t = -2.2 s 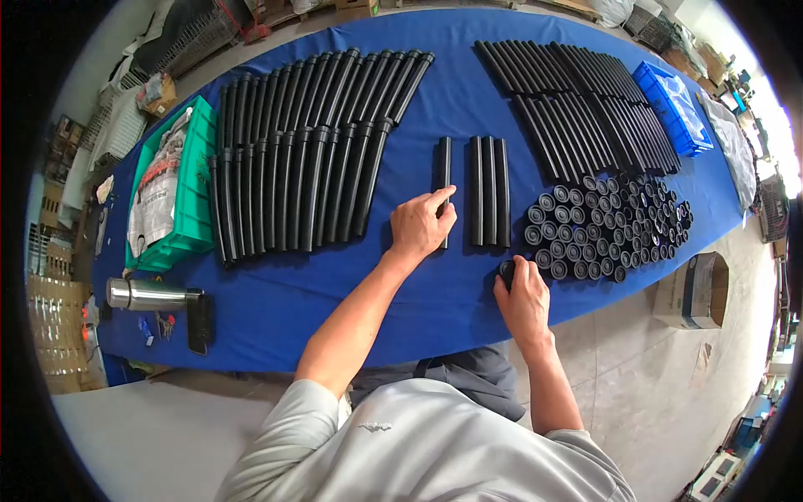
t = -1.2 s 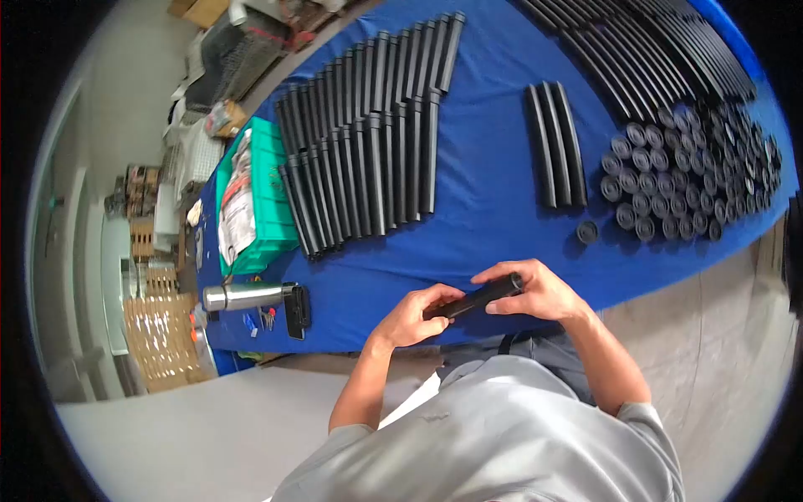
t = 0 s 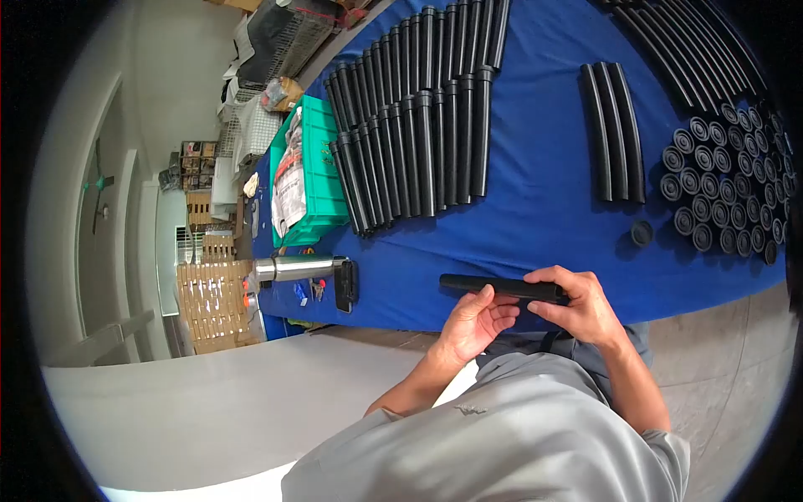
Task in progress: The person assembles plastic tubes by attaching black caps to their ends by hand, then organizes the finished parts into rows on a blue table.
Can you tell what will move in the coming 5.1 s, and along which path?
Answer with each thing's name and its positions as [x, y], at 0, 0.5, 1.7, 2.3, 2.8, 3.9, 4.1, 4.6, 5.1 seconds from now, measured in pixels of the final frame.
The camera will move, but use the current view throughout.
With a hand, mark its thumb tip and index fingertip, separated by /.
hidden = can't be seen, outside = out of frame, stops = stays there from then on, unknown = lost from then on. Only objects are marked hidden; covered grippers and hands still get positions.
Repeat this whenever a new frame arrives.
black plastic tube: [503, 287] [519, 289] [446, 269] [495, 284] [515, 287] [449, 264] [490, 278] [515, 308] [515, 312]
left hand: [485, 285]/[501, 293] [507, 301]/[500, 272] [447, 284]/[461, 257] [471, 282]/[489, 280] [496, 308]/[500, 326] [440, 265]/[458, 253] [486, 301]/[493, 279] [508, 329]/[507, 302] [504, 328]/[512, 305]
right hand: [534, 308]/[529, 278] [536, 309]/[536, 278] [523, 330]/[529, 270] [534, 307]/[535, 280] [539, 308]/[537, 274] [527, 319]/[534, 282] [531, 311]/[532, 266] [534, 323]/[535, 295] [529, 333]/[543, 304]

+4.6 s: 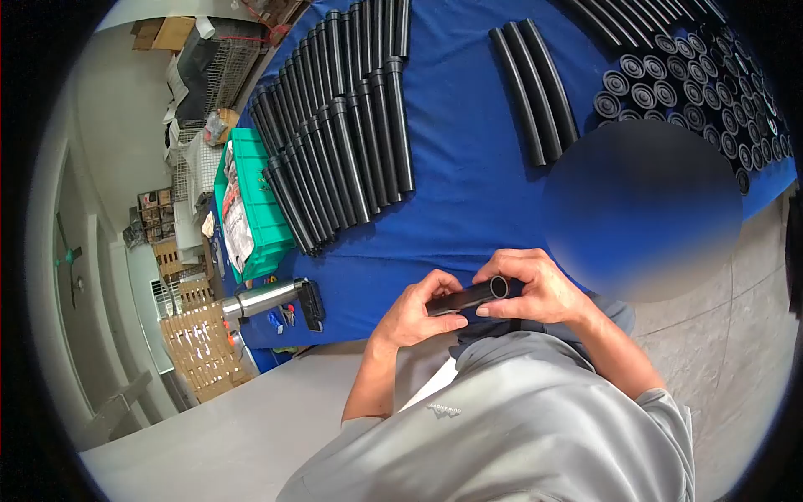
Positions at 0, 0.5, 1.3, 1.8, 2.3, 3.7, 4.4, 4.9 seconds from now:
black plastic tube: [464, 299] [465, 303] [439, 266] [414, 267] [401, 260] [394, 249] [398, 245] [435, 255]
black round end cap: [586, 193] [586, 193] [586, 193] [586, 193] [573, 205] [467, 225] [470, 224] [520, 242]
left hand: [464, 320]/[458, 293] [459, 321]/[464, 295] [446, 290]/[432, 277] [444, 271]/[457, 254] [447, 261]/[441, 233] [426, 241]/[425, 222] [427, 243]/[429, 218] [411, 266]/[416, 240]
right hand: [483, 313]/[480, 283] [480, 324]/[491, 290] [477, 283]/[483, 260] [513, 272]/[519, 230] [569, 220]/[578, 190] [465, 241]/[455, 215] [460, 246]/[456, 213] [495, 263]/[498, 237]

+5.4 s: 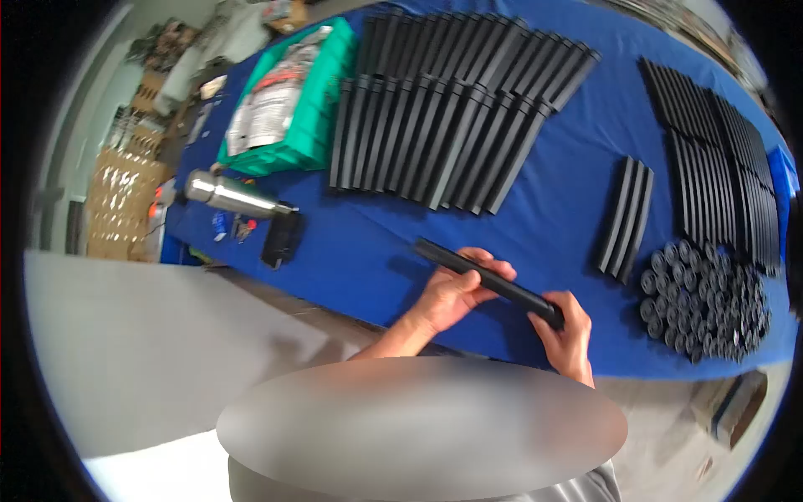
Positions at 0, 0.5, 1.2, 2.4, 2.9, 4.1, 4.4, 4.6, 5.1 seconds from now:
black round end cap: [555, 316] [553, 318] [554, 328] [553, 325] [552, 330] [546, 331] [544, 336] [543, 332] [537, 333]
right hand: [532, 314]/[546, 298] [530, 322]/[543, 304] [529, 328]/[540, 310] [528, 326]/[543, 307] [526, 329]/[542, 309] [522, 329]/[540, 308] [521, 329]/[537, 306] [518, 334]/[531, 310] [522, 324]/[534, 305]

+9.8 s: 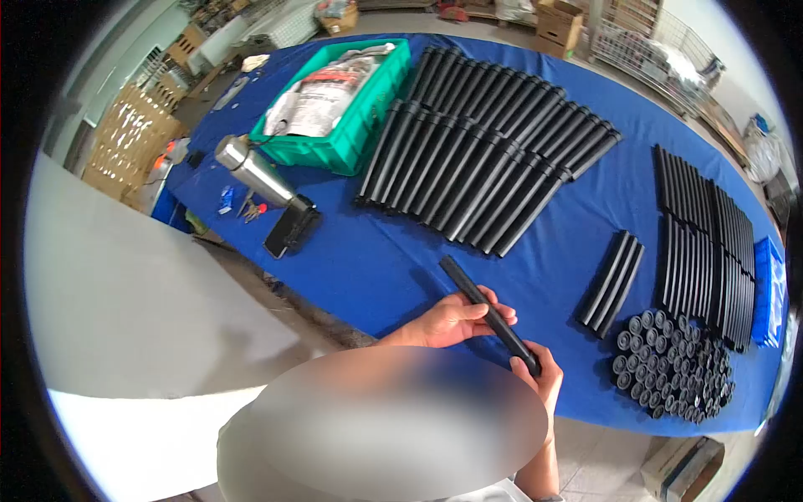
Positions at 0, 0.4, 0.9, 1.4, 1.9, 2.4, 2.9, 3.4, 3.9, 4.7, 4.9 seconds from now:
black plastic tube: [492, 314] [490, 314] [486, 320] [484, 335] [466, 71] [453, 79] stops
black round end cap: [532, 366] [531, 365] [535, 361] [534, 366] [491, 36] [471, 51] stops
black plastic tube: [607, 279] [607, 279] [607, 279] [607, 279] [607, 279] [607, 279] [607, 279] [607, 279] [607, 279] [577, 275] [551, 296]
left hand: [483, 307]/[495, 298] [484, 308]/[495, 300] [450, 294]/[463, 286] [455, 338]/[474, 317] [460, 88]/[454, 58] [460, 82]/[459, 62] [459, 84]/[456, 65] [490, 72]/[477, 57] [599, 300]/[613, 282] [585, 276]/[596, 260] [557, 301]/[574, 282]
right hand: [513, 359]/[522, 344] [518, 356]/[531, 339] [518, 359]/[529, 342] [517, 369]/[528, 347] [525, 362]/[558, 325] [528, 361]/[548, 333] [531, 361]/[543, 338] [529, 356]/[542, 337] [529, 358]/[536, 345] [527, 359]/[531, 350] [539, 369]/[548, 371]

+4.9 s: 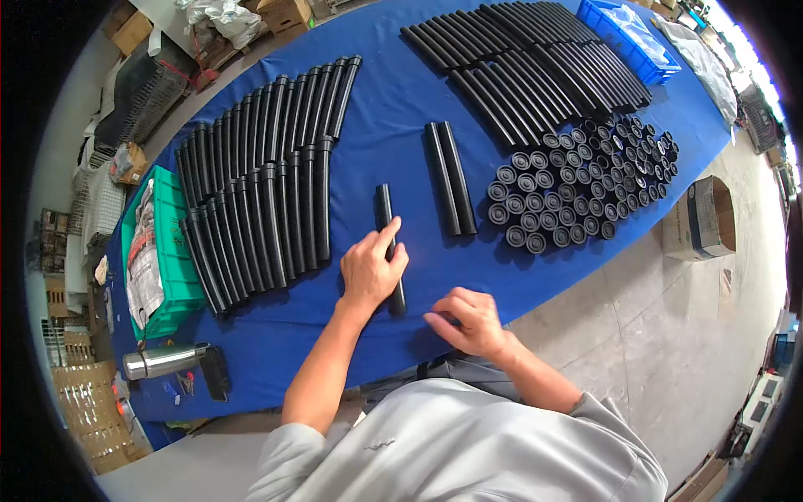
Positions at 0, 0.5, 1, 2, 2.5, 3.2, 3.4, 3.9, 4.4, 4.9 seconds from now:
black plastic tube: [391, 248] [390, 262] [390, 264] [390, 264] [389, 265] [343, 320] [326, 348] [310, 330] [375, 342] [384, 343]
black round end cap: [536, 243] [536, 243] [482, 269] [474, 253] stops
left hand: [399, 247]/[398, 219] [398, 260]/[397, 233] [397, 261]/[400, 243] [398, 260]/[402, 243] [397, 262]/[398, 245] [332, 315]/[332, 297] [304, 338]/[305, 331] [321, 339]/[287, 303] [374, 361]/[364, 341] [371, 350]/[376, 343]
right hand: [430, 317]/[438, 312] [526, 257]/[544, 235] [476, 281]/[488, 255] outside [429, 340]/[416, 325] [391, 278]/[385, 262] [386, 288]/[382, 272] [384, 298]/[380, 278] [388, 351]/[373, 327] [395, 355]/[381, 331]

